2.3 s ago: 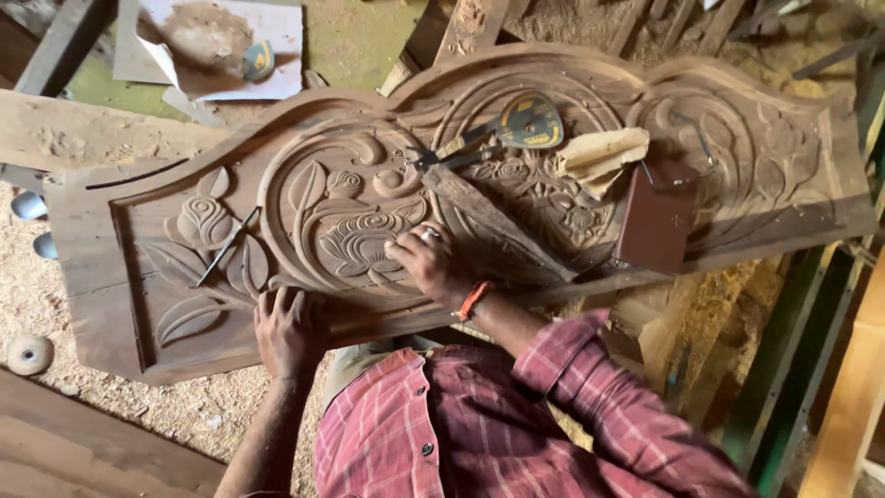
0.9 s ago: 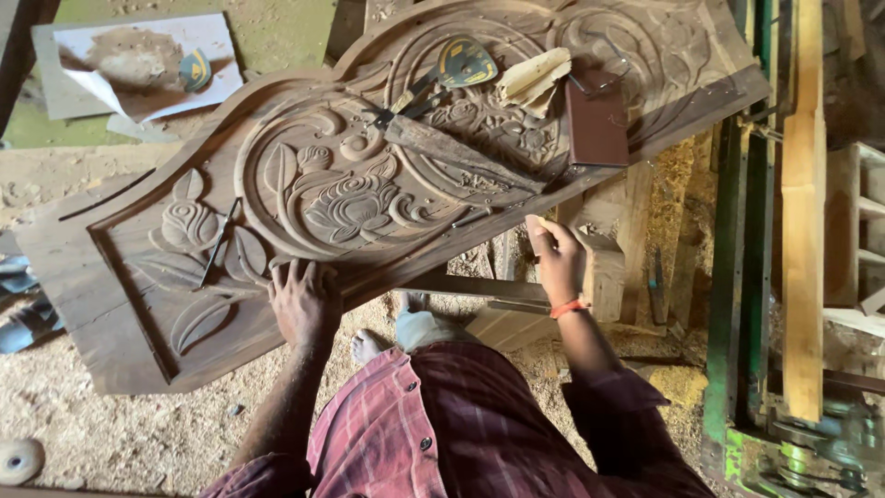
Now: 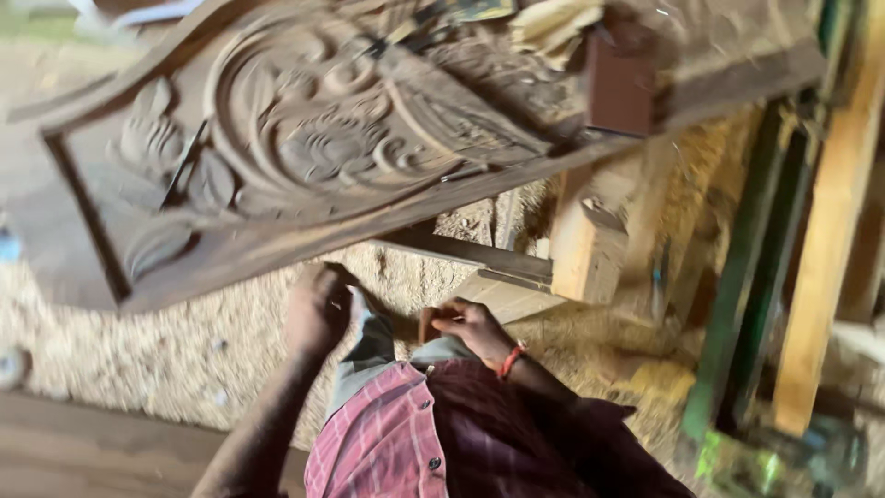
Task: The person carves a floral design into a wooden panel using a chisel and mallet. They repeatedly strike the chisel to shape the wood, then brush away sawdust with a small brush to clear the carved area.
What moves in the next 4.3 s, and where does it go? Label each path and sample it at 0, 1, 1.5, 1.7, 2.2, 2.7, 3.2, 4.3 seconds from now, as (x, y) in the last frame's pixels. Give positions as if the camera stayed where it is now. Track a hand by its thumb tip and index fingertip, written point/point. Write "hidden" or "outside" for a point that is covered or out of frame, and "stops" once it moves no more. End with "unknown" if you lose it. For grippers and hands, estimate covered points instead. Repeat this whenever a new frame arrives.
small wooden-handled brush: hidden hidden (387, 176) (368, 180) (366, 167) (361, 139) outside outside
small folded piece of sandpaper: (430, 325) hidden hidden hidden hidden (255, 203) (273, 193) (295, 187)
right hand: (434, 325)/(430, 318) (441, 215)/(433, 211) (409, 191)/(412, 184) (391, 189)/(396, 186) (339, 321)/(341, 325) (423, 136)/(413, 131) outside outside

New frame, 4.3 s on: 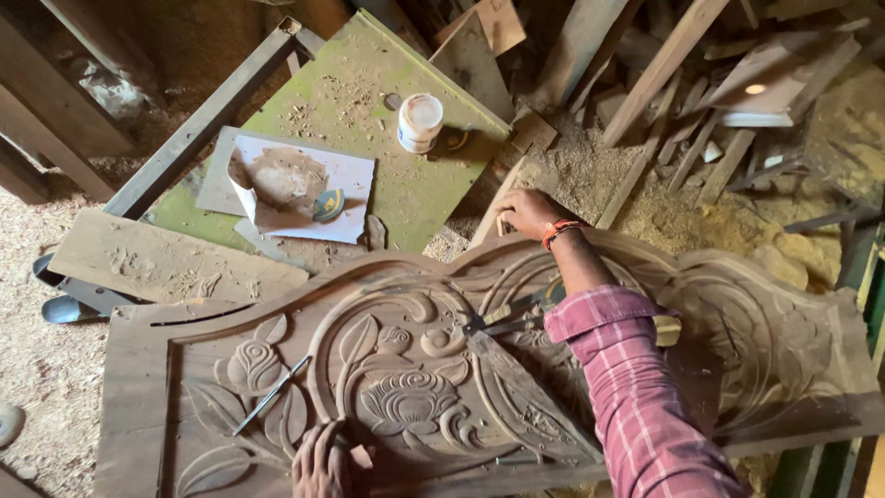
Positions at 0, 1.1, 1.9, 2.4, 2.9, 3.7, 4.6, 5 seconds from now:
small wooden-handled brush: (499, 201) (535, 265) stops
small folded piece of sandpaper: (361, 455) outside outside (441, 450) (502, 389) (501, 401) (489, 383) (483, 375)
left hand: (369, 446)/(342, 426) outside outside (443, 497)/outside (450, 481)/(445, 448) (451, 477)/(450, 444) (448, 473)/(449, 438) (449, 466)/(448, 433)
right hand: (505, 211)/(500, 211) (570, 457)/(563, 442) (578, 438)/(575, 444) outside (508, 401)/(510, 385) (500, 396)/(499, 392) (494, 393)/(494, 387) (491, 385)/(482, 380)

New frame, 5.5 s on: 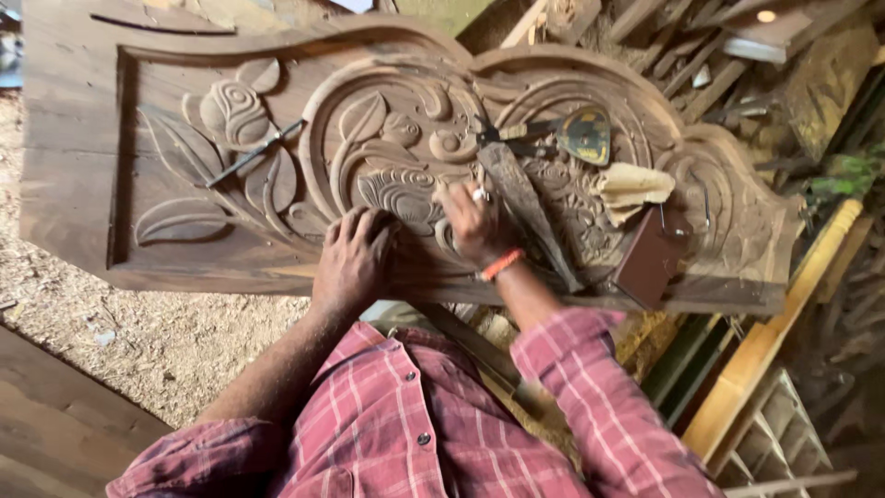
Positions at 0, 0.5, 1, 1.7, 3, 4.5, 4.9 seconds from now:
small folded piece of sandpaper: (442, 190) (438, 201) (442, 182) (436, 210) (448, 210) (405, 157) (428, 187)
left hand: (391, 246)/(393, 217) (387, 249)/(393, 217) (385, 250)/(389, 220) (388, 247)/(387, 217) (393, 245)/(394, 219) (354, 227)/(348, 196) (356, 237)/(351, 210)
right hand: (446, 209)/(435, 193) (451, 200)/(435, 187) (451, 199)/(441, 191) (447, 219)/(436, 212) (455, 217)/(440, 215) (408, 167)/(397, 161) (426, 190)/(423, 186)

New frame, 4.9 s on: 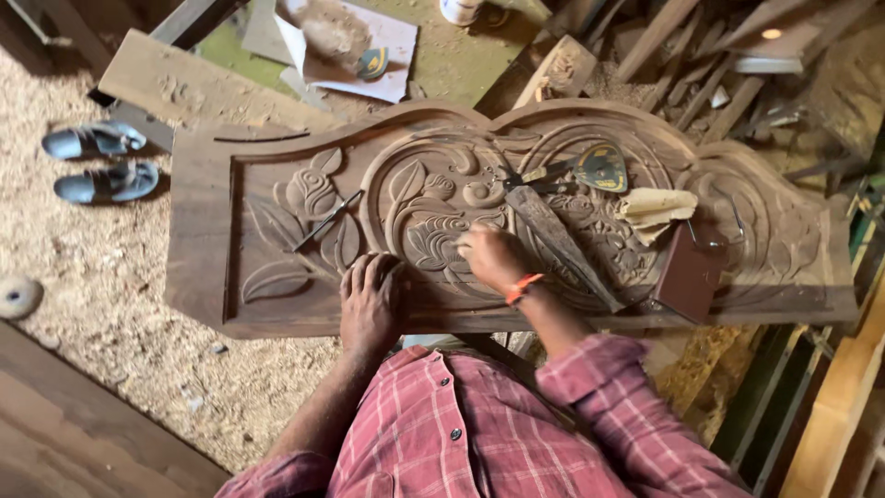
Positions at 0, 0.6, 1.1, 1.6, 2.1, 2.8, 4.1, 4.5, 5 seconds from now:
thin steel chisel: (326, 221) (326, 221) (326, 221) (326, 221) (326, 221) (365, 239) (461, 260) stops
dark wooden club mallet: (561, 246) (561, 246) (561, 246) (561, 246) (561, 246) (588, 273) (596, 237) (569, 228) (521, 214)
small folded piece of sandpaper: (463, 242) (605, 328) (614, 305) (603, 299) hidden hidden hidden hidden hidden
left hand: (406, 288)/(401, 265) (329, 388)/(329, 376) (342, 381)/(342, 374) (331, 389)/(333, 388) (331, 377)/(334, 384) (371, 246)/(373, 244) (489, 246)/(475, 244) stops
right hand: (462, 244)/(459, 242) (604, 332)/(603, 321) (614, 310)/(614, 301) (604, 304)/(602, 295) (621, 282)/(622, 269) (589, 288)/(618, 260) (605, 272)/(607, 246) (588, 270)/(600, 224) (545, 209)/(516, 185)

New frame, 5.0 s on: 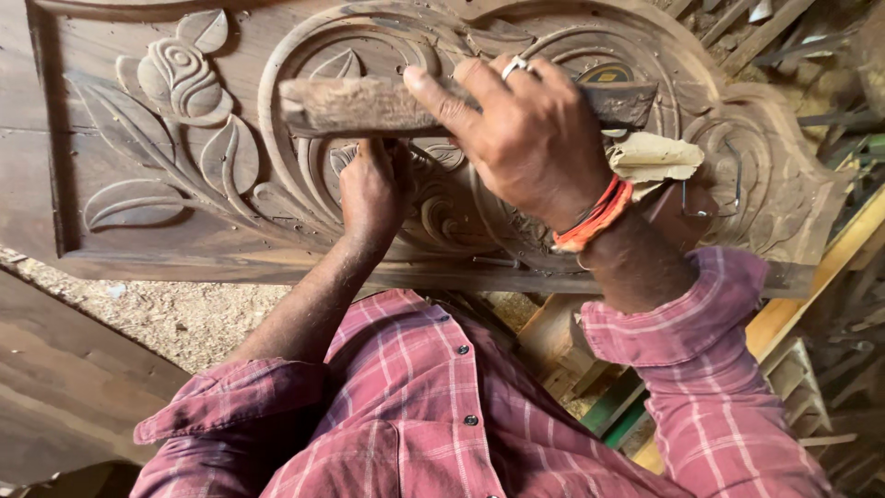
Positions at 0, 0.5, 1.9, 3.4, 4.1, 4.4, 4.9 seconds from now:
thin steel chisel: (389, 144) (370, 124) (377, 120) (409, 146) (418, 135) (422, 132) (430, 129)
dark wooden club mallet: (449, 108) (398, 59) (400, 79) (410, 138) (420, 146) (431, 141) (485, 134)
left hand: (402, 145)/(382, 135) (393, 134)/(373, 134) (398, 134)/(380, 129) (421, 140)/(408, 136) (418, 143)/(408, 138) (425, 138)/(411, 142) (417, 135)/(413, 132)
right hand: (471, 117)/(414, 73) (444, 95)/(401, 24) (457, 95)/(443, 23) (493, 162)/(491, 81) (501, 177)/(504, 99) (502, 164)/(521, 84) (514, 158)/(540, 81)

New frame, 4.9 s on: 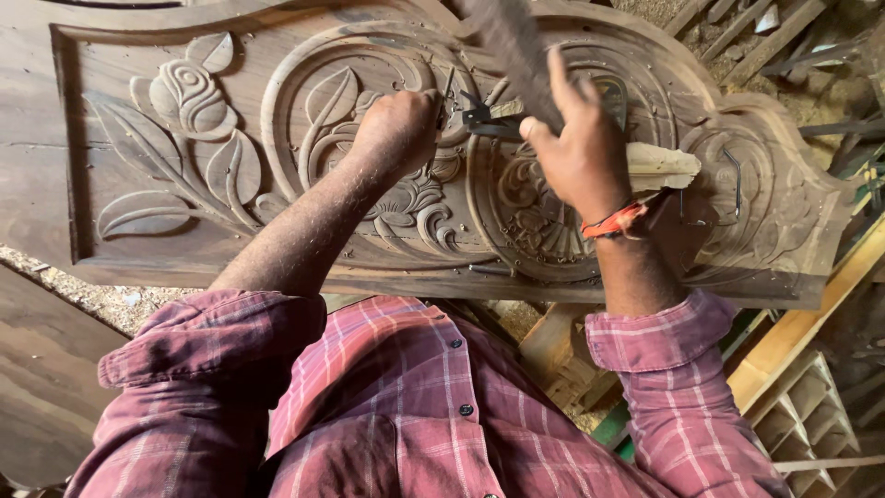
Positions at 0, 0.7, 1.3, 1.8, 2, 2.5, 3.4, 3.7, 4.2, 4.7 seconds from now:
thin steel chisel: (445, 102) (454, 104) (464, 110) (463, 114) (461, 117) (449, 131) (421, 146) (421, 144) (201, 169) (188, 178)
dark wooden club mallet: (528, 69) (520, 100) (564, 102) (529, 140) (536, 136) (532, 152) (524, 180) (530, 187) (544, 193) (547, 185)
left hand: (426, 117)/(422, 115) (430, 116)/(433, 111) (441, 123)/(446, 117) (442, 122)/(457, 116) (440, 127)/(449, 121) (438, 130)/(462, 123) (435, 141)/(437, 139) (429, 144)/(439, 146) (213, 180)/(219, 164) (205, 191)/(213, 176)
right hand: (529, 133)/(554, 52) (533, 165)/(564, 94) (540, 183)/(586, 127) (517, 201)/(560, 145) (512, 206)/(555, 156) (504, 211)/(551, 172) (479, 233)/(532, 202) (486, 236)/(535, 212) (522, 241)/(565, 222) (526, 229)/(566, 218)

